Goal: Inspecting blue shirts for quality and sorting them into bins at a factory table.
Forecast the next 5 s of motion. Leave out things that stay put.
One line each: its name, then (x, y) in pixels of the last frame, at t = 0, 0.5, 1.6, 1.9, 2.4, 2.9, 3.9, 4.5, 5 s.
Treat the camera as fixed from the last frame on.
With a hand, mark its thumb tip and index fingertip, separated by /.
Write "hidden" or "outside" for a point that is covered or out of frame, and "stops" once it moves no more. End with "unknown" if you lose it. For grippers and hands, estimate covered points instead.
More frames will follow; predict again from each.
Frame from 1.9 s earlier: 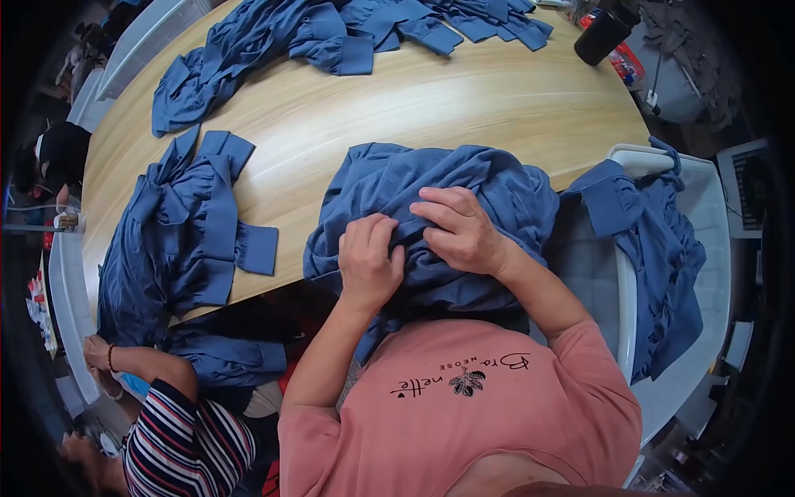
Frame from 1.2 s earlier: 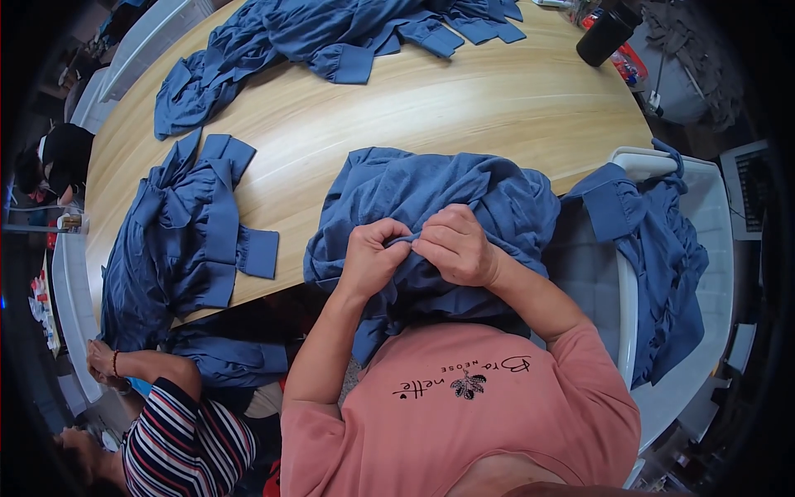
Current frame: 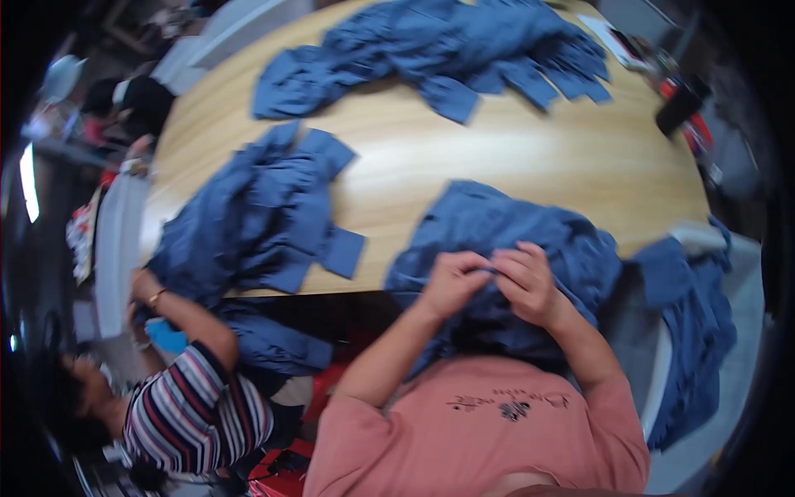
left hand: (485, 275)/(491, 269) (492, 276)/(497, 271) (487, 261)/(491, 257) (480, 262)/(487, 258) (458, 262)/(458, 258) (454, 267)/(442, 260) (466, 271)/(466, 265) (449, 281)/(450, 276) (463, 274)/(460, 272)
right hand: (504, 287)/(500, 280) (505, 283)/(502, 278) (510, 266)/(513, 265) (510, 252)/(512, 250) (485, 286)/(485, 281) (483, 294)/(480, 287) (490, 295)/(484, 284) (485, 291)/(481, 284) (490, 301)/(484, 289)

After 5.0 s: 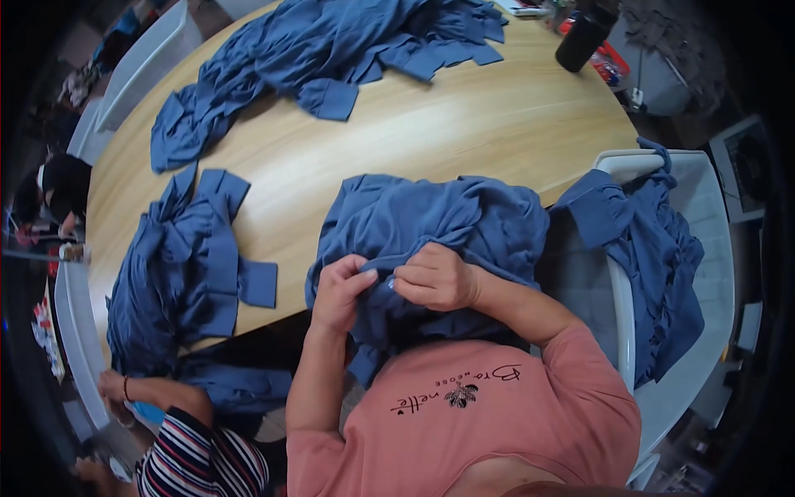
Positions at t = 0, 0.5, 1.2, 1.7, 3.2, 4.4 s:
blue button shirt: (429, 248) (422, 246) (421, 242) (416, 240) (413, 254) (415, 250)
left hand: (375, 273)/(372, 271) (384, 274)/(386, 278) (380, 280)/(379, 272) (376, 272)/(377, 271) (377, 323)/(372, 323) (370, 293)/(370, 292)
right hand: (409, 292)/(397, 284) (408, 290)/(395, 282) (398, 272)/(392, 268) (397, 268)/(400, 266) (383, 303)/(371, 299) (393, 298)/(381, 298)

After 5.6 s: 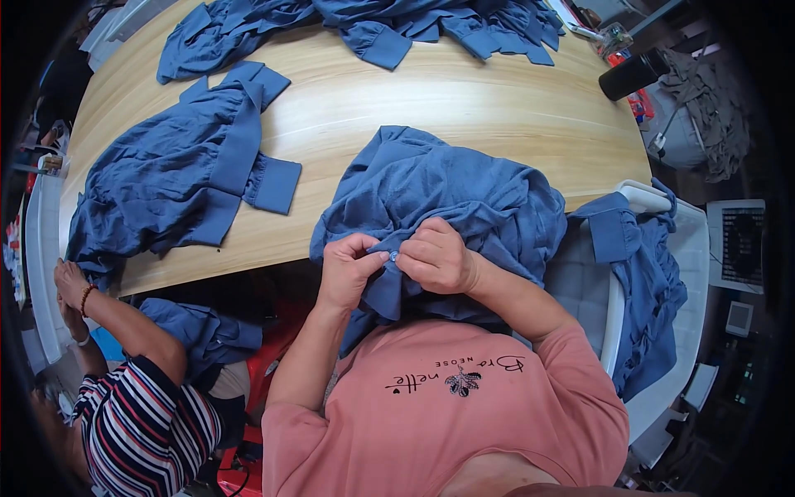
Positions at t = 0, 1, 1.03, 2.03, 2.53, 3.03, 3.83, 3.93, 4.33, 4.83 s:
blue button shirt: (441, 217) (442, 215) (442, 215) (447, 216) (346, 300) (417, 270) (650, 161) (710, 93) (644, 289) (644, 289)
pile of blue shirts: (404, 150) (404, 150) (404, 150) (404, 150) (404, 150) (404, 150) (404, 150) (404, 150) (404, 150) (437, 215)
left hand: (386, 254)/(386, 251) (384, 258)/(382, 248) (383, 257)/(382, 248) (372, 237)/(380, 229) unknown
right hand: (407, 268)/(402, 259) (399, 257)/(394, 251) (398, 254)/(393, 248) (406, 245)/(406, 241) (399, 311)/(390, 303) (434, 301)/(426, 290) (463, 313)/(468, 300) (447, 298)/(452, 286) (484, 287)/(496, 277) (509, 259)/(546, 236)

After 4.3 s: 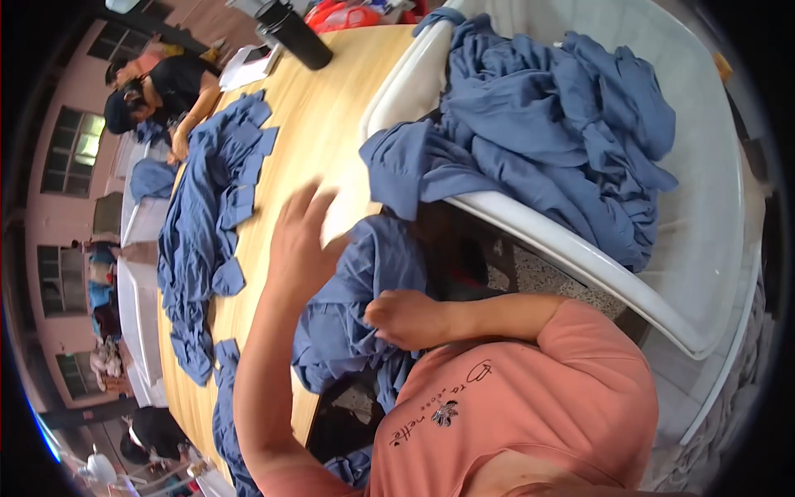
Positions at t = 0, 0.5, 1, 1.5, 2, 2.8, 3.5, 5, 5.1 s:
pile of blue shirts: (354, 304) (347, 308) (322, 333) (296, 305) (299, 301) (292, 344) stops
blue button shirt: hidden hidden hidden (323, 264) (350, 254) (359, 333) (418, 346) (388, 342) (390, 338)
left hand: (346, 240)/(333, 196) (338, 366)/(297, 354) (234, 357)/(224, 357) (286, 341)/(267, 334) (401, 322)/(374, 321) (417, 452)/(430, 440) (379, 406)/(367, 395) (369, 361)/(366, 350) (369, 358)/(367, 346)
right hand: (380, 339)/(373, 329) (400, 283)/(402, 232) (413, 245)/(385, 228) (392, 232)/(386, 199) (373, 245)/(364, 208) (364, 359)/(377, 352) (452, 302)/(437, 289) (379, 350)/(369, 351) (393, 368)/(380, 372)

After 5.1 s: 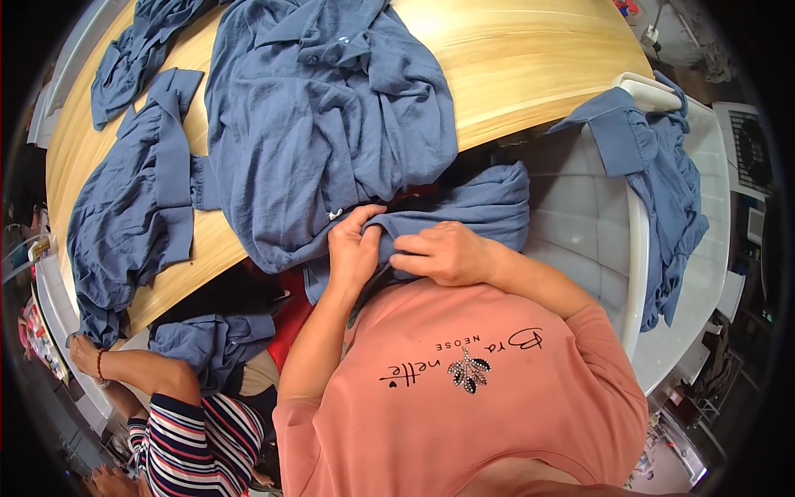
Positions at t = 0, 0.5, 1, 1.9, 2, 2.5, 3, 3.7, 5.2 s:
left hand: (373, 224)/(380, 209) (374, 235)/(383, 226) (391, 244)/(396, 240) (398, 245)/(403, 240) (399, 242)/(404, 239) (398, 240)/(405, 238) (397, 241)/(397, 236) (392, 232)/(393, 229) (384, 253)/(386, 251)
right hand: (417, 264)/(404, 259) (401, 267)/(394, 260) (407, 263)/(397, 257) (417, 262)/(413, 260) (418, 264)/(412, 261) (416, 251)/(411, 247) (409, 246)/(405, 241) (404, 237)/(411, 232) (400, 264)/(398, 261)

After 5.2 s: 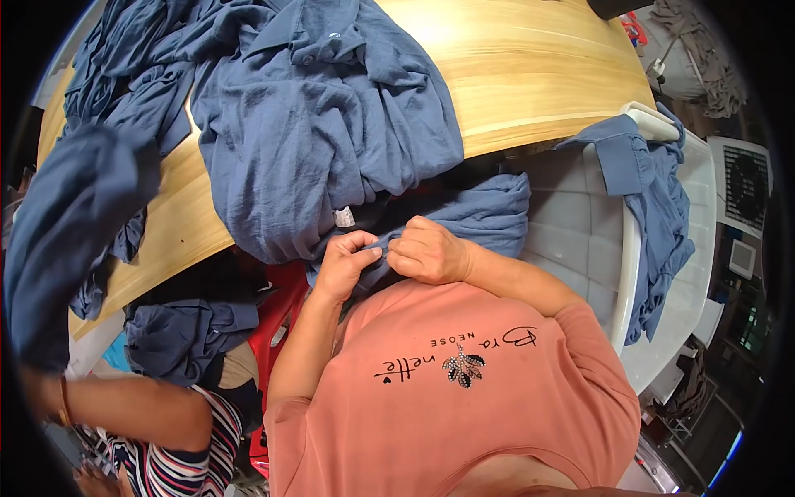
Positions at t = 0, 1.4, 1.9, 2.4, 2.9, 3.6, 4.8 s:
left hand: (381, 249)/(384, 248) (384, 252)/(385, 245) (384, 254)/(388, 249) (380, 249)/(381, 246) (372, 246)/(369, 241) (359, 252)/(356, 247) (361, 255)/(366, 253)
right hand: (398, 262)/(397, 258) (393, 251)/(392, 242) (394, 259)/(394, 250) (393, 253)/(399, 246) (402, 243)/(410, 237) (378, 271)/(378, 266) (377, 265)/(376, 259)

